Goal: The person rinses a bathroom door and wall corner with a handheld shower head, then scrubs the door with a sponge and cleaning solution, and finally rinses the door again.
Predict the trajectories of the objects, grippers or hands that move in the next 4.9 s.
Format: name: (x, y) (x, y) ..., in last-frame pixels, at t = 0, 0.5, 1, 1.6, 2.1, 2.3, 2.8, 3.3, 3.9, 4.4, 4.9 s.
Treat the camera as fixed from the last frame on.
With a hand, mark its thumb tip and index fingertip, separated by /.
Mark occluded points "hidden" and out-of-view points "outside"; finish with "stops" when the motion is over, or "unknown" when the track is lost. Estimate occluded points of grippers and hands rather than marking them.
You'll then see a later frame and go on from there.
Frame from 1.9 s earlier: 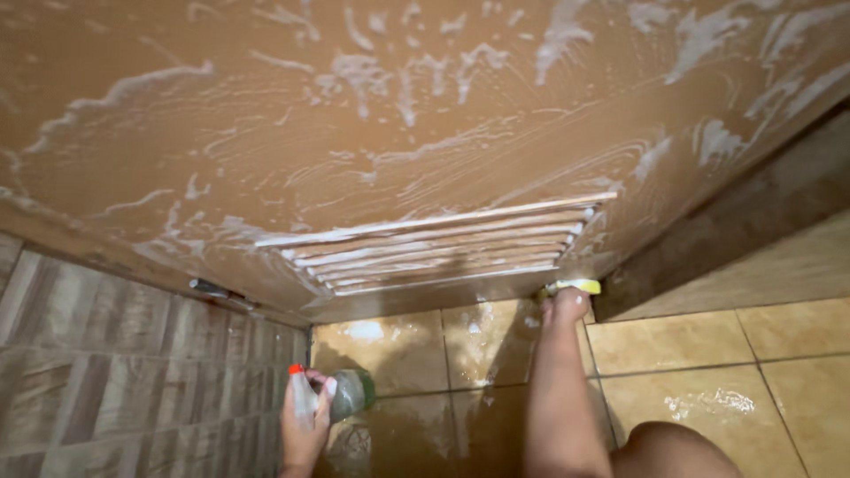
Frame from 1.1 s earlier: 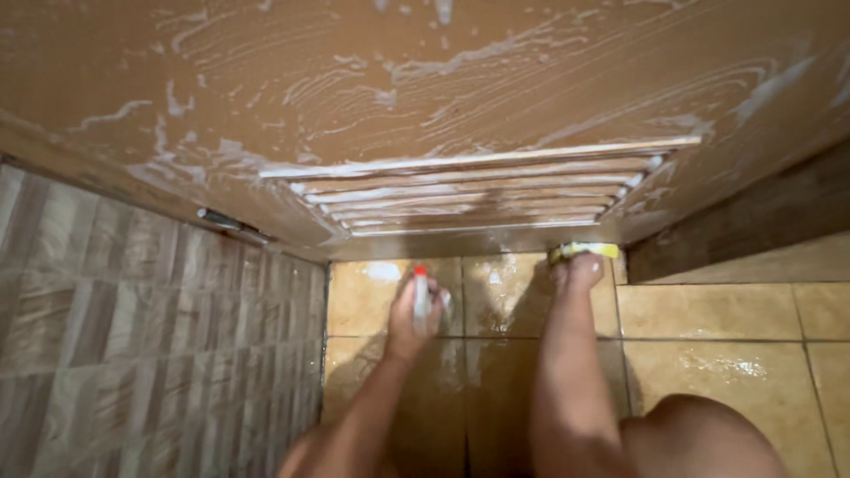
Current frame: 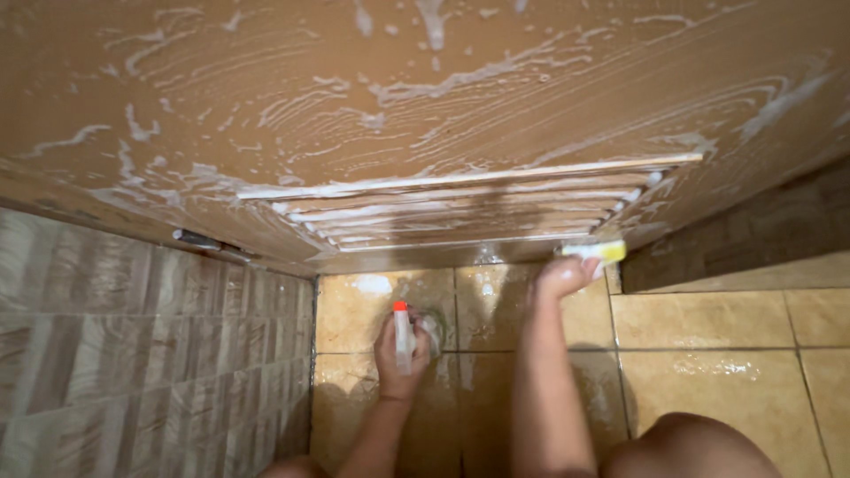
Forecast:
clear spray bottle with red nozzle: (414, 335) (414, 338) (404, 340) (348, 351) (350, 351) (347, 351) (324, 356) (325, 360) (329, 362) stops
yellow and green sponge: (592, 251) (550, 266) (554, 260) (530, 269) (516, 257) (490, 272) (453, 281) (418, 276) (358, 279) (314, 293) (481, 289)
left hand: (416, 327)/(412, 313) (418, 330)/(413, 319) (411, 333)/(405, 319) (354, 336)/(340, 326) (352, 334)/(340, 326) (351, 336)/(339, 327) (332, 345)/(319, 336) (328, 348)/(320, 343) stops
right hand: (599, 261)/(591, 246) (568, 269)/(558, 254) (566, 260)/(553, 245) (532, 263)/(522, 255) (513, 263)/(520, 256) (489, 268)/(504, 257) (464, 273)/(463, 265) (435, 269)/(429, 264) (371, 274)/(364, 276) (322, 293)/(321, 294) (426, 270)/(434, 261)

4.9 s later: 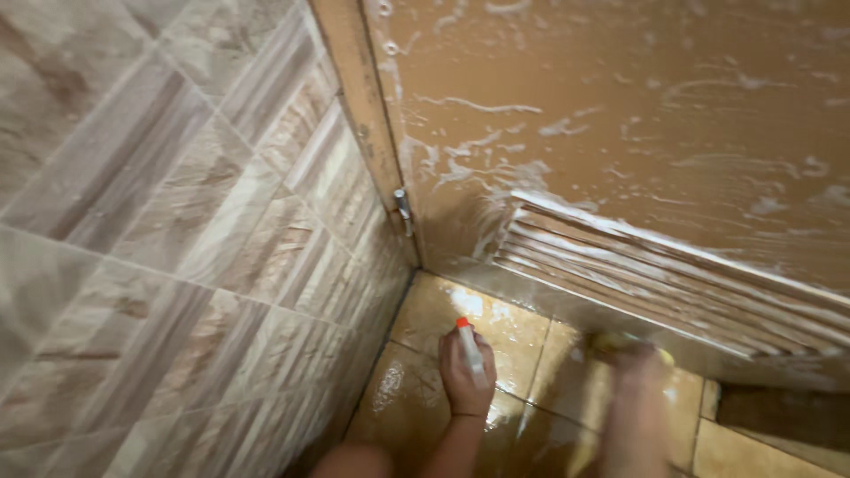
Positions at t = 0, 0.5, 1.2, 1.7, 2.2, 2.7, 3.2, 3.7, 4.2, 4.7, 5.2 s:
clear spray bottle with red nozzle: (473, 352) (467, 344) (467, 353) (502, 335) (512, 354) outside outside hidden hidden outside outside
yellow and green sponge: (628, 349) (516, 270) (567, 297) (599, 339) (570, 349) outside outside outside outside outside hidden
left hand: (480, 339)/(474, 329) (484, 339)/(476, 330) (490, 346)/(486, 332) (529, 336)/(513, 321) (570, 377)/(538, 336) outside unknown
right hand: (576, 302)/(586, 298) (505, 301)/(507, 289) (579, 314)/(578, 305) (607, 341)/(620, 340) (594, 349)/(590, 350) outside/(816, 470) outside outside outside outside unknown

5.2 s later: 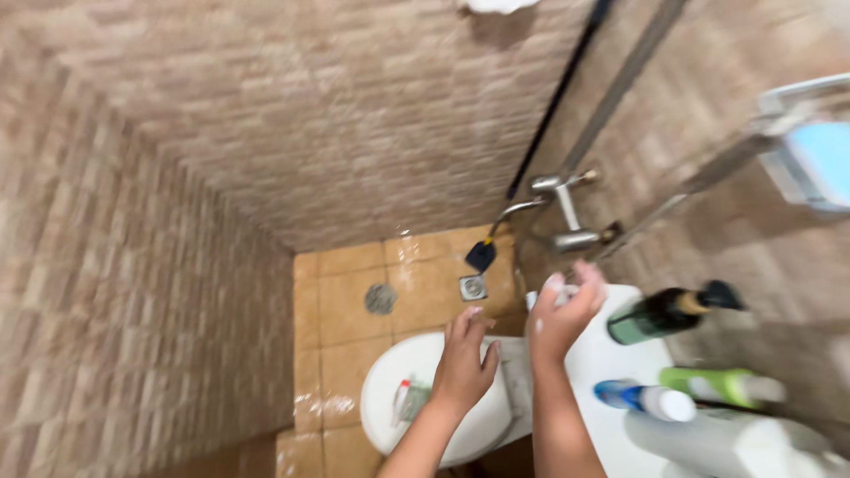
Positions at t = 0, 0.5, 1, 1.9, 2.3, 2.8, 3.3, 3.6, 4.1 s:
yellow and green sponge: (473, 338) (449, 367) (419, 402) stops
chrome handheld shower head with hose: (728, 161) (634, 171) (372, 181) outside outside outside outside outside outside
left hand: (496, 345)/(490, 322) (506, 341)/(506, 322) (410, 259)/(348, 221) outside outside outside outside outside outside
right hand: (557, 278)/(579, 264) (588, 201)/(595, 201) (435, 193)/(423, 169) outside outside (38, 421)/(19, 433) (13, 454)/outside outside outside

